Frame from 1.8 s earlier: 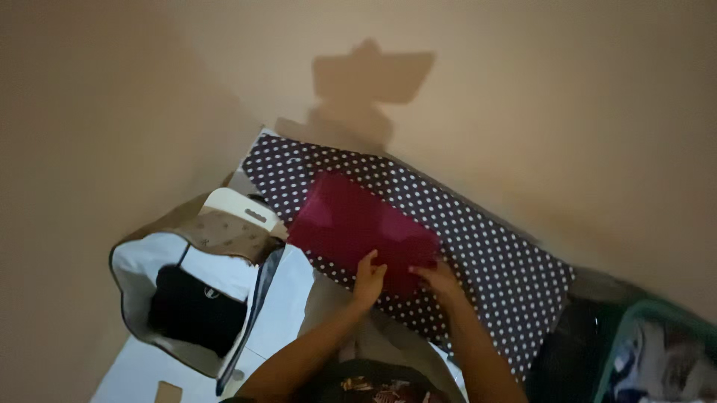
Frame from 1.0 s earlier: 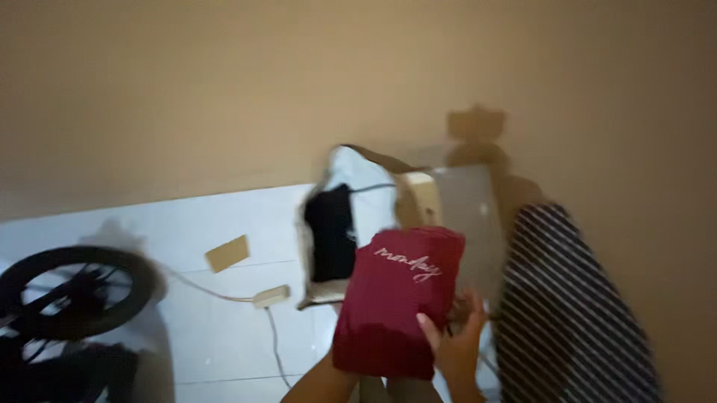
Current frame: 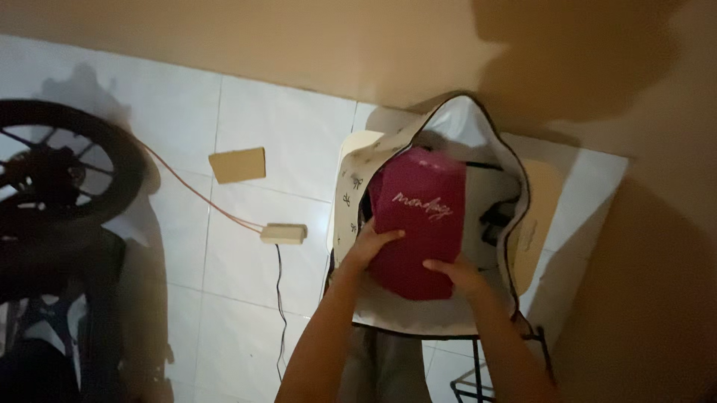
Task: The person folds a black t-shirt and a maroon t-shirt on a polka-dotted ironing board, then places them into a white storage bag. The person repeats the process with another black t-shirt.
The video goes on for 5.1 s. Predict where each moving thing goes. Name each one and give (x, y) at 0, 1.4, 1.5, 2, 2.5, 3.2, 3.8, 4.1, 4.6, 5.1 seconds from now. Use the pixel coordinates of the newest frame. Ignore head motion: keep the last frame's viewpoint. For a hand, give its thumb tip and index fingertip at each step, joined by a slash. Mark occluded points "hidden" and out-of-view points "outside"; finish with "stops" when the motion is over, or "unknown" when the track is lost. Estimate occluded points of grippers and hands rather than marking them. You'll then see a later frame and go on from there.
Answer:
maroon t-shirt with "monday" lettering: (418, 226) (385, 218) (388, 216) (371, 216) (460, 290) stops
left hand: (402, 234)/(398, 217) (360, 254)/(346, 242) (367, 257)/(353, 242) (377, 259)/(375, 237) outside/(554, 386) outside outside outside outside outside
right hand: (423, 264)/(436, 242) (372, 187)/(370, 172) (363, 196)/(362, 182) (384, 194)/(384, 184) (575, 371)/(571, 342) outside outside outside outside outside

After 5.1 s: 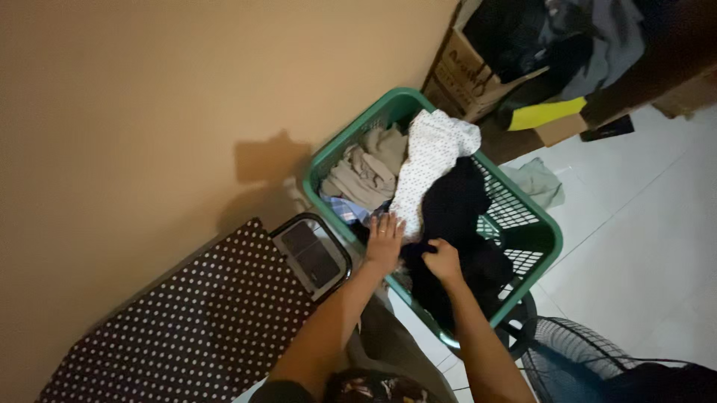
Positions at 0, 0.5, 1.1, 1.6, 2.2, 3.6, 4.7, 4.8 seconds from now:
black t-shirt with graphic print: (454, 229) (426, 248) (188, 234) outside outside (69, 345) (52, 374) (23, 396)
left hand: (399, 255)/(402, 220) (410, 226)/(416, 209) outside outside outside outside outside outside
right hand: (428, 254)/(431, 241) (451, 254)/(469, 212) (246, 263)/(251, 235) outside outside (72, 311)/(80, 286) outside outside

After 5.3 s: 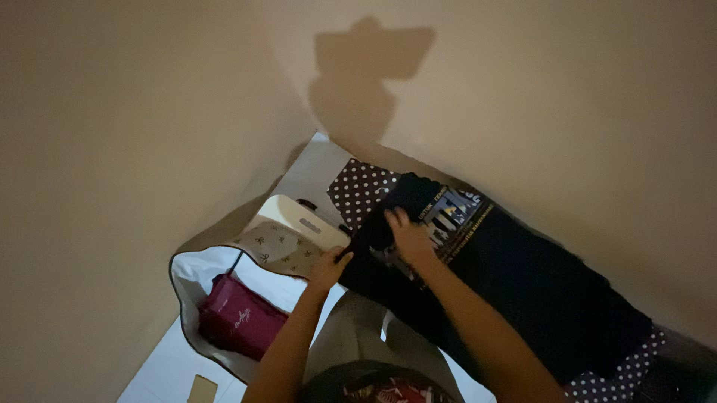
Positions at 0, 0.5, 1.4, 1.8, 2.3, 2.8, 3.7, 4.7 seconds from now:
black t-shirt with graphic print: (493, 285) (500, 295) (462, 257) (476, 258) (489, 261) (510, 277) (497, 284) (514, 283)
left hand: (354, 254)/(350, 249) (373, 210)/(367, 215) (491, 353)/(529, 353) (497, 290)/(494, 274) (516, 342)/(540, 311) (534, 360)/(532, 355) outside (550, 394)/(562, 383)
right hand: (402, 239)/(390, 212) (407, 201)/(398, 190) (528, 346)/(522, 340) (562, 338)/(550, 333) (572, 307)/(569, 312) (673, 343)/(674, 335) (664, 306)/(658, 289) outside/(594, 394)

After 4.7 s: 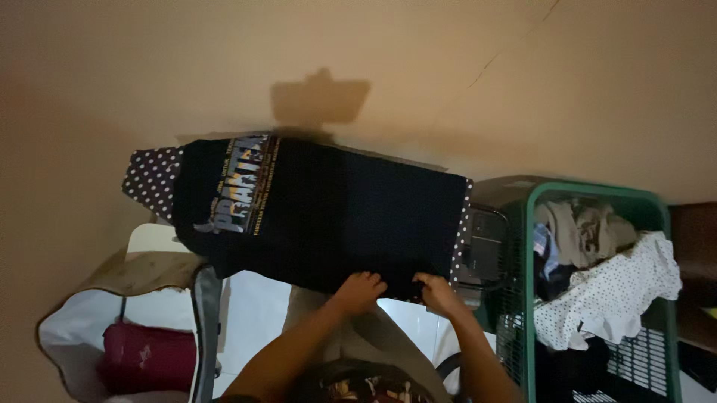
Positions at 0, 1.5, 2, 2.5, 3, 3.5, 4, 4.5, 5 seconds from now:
black t-shirt with graphic print: (319, 218) (326, 206) (319, 206) (318, 213) (321, 207) (314, 207) (306, 201) (311, 197) (295, 195)
left hand: (376, 300)/(384, 286) (185, 208)/(191, 209) (187, 201)/(184, 206) (163, 233)/(159, 229) (202, 181)/(187, 177) (206, 180)/(207, 163) (316, 209)/(306, 206) (311, 183)/(307, 171) (385, 187)/(376, 179)
right hand: (422, 291)/(410, 282) (254, 268)/(244, 261) (261, 246)/(262, 224) (261, 259)/(268, 243) (282, 198)/(297, 179) (307, 219)/(319, 208) (411, 221)/(416, 220) (452, 199)/(456, 182) (417, 246)/(419, 254)

